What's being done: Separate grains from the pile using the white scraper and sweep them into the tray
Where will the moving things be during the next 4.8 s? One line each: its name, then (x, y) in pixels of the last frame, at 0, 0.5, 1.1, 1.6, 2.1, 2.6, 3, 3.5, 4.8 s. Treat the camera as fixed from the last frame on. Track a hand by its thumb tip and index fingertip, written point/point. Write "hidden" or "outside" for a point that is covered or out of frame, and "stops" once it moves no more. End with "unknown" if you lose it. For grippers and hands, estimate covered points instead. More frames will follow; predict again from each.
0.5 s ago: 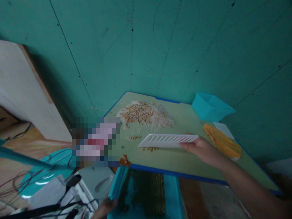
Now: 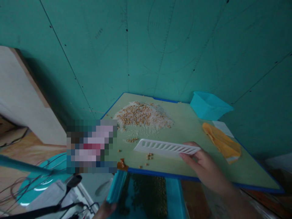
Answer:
white slotted scraper: (166, 148) (165, 163) (164, 171) (160, 130) (155, 131) (152, 134) (150, 136) (149, 137) (148, 145)
teal tray with grains: (146, 197) (145, 200) (147, 202) (138, 195) (135, 195) (136, 196) (136, 197) (131, 198) (133, 198)
left hand: (114, 201)/(108, 207) (112, 200)/(110, 207) (108, 200)/(115, 199) (105, 199)/(109, 190) (101, 203)/(107, 193) (100, 202)/(106, 193) (103, 201)/(108, 192) (95, 202)/(107, 189) (101, 206)/(105, 196)
right hand: (181, 153)/(177, 149) (184, 170)/(178, 165) (184, 177)/(176, 173) (174, 137)/(175, 137) (168, 136)/(168, 135) (166, 138)/(167, 138) (163, 140)/(164, 139) (163, 142)/(163, 141) (164, 149)/(162, 148)

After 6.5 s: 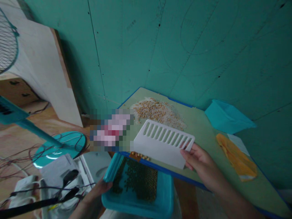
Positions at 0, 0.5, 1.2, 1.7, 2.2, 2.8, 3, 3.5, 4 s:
white slotted scraper: (163, 144) (169, 145) (171, 149) (172, 150) (173, 150) (176, 152) (178, 153) (180, 155) (176, 151)
right hand: (180, 149)/(178, 148) (186, 150)/(182, 149) (188, 154)/(182, 151) (189, 155)/(185, 154) (190, 155)/(185, 153) (194, 157)/(189, 154) (196, 157)/(190, 154) (199, 160)/(193, 156) (194, 156)/(189, 153)

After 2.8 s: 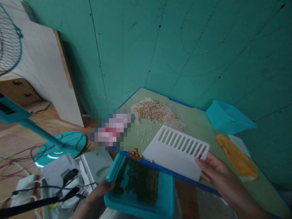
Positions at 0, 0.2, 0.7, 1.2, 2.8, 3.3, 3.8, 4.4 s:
white slotted scraper: (177, 152) (178, 153) (181, 156) (177, 151) (181, 142) (141, 164) (148, 151) (172, 140)
teal tray with grains: (140, 186) (140, 186) (140, 186) (140, 186) hidden hidden (130, 187) (132, 184)
right hand: (195, 157)/(190, 155) (196, 158)/(191, 154) (200, 161)/(194, 156) (195, 157)/(190, 154) (189, 167)/(188, 161) (168, 184)/(159, 182) (162, 172)/(158, 167) (192, 159)/(183, 157)

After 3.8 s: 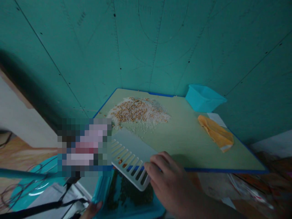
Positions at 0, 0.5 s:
white slotted scraper: (131, 158) (156, 138)
left hand: (99, 196)/(103, 188) (103, 196)/(104, 182)
right hand: (150, 174)/(144, 172) (177, 150)/(170, 151)

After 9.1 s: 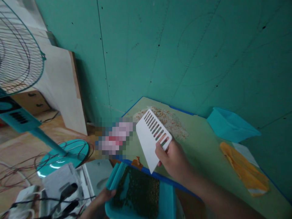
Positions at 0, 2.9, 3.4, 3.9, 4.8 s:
white slotted scraper: (152, 139) (181, 124) (181, 124) (179, 127) (177, 130)
teal tray with grains: (141, 195) hidden hidden (142, 203) (140, 204)
right hand: (156, 145)/(155, 143) (195, 125)/(195, 125) (196, 127)/(195, 126) (195, 128)/(194, 127) (192, 129)/(191, 128)

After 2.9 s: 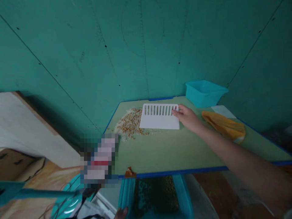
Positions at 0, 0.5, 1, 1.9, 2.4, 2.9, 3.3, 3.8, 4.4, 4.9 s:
white slotted scraper: (160, 116) (159, 117) (158, 120) (159, 124) (157, 136) (162, 150) (159, 143) (149, 130) (157, 124) (162, 115)
right hand: (172, 111)/(172, 111) (173, 114)/(172, 112) (172, 115)/(171, 114) (171, 117)/(170, 116) (169, 128)/(170, 126) (178, 141)/(173, 139) (173, 134)/(170, 130) (165, 128)/(166, 128) (169, 122)/(172, 124) (177, 113)/(179, 114)

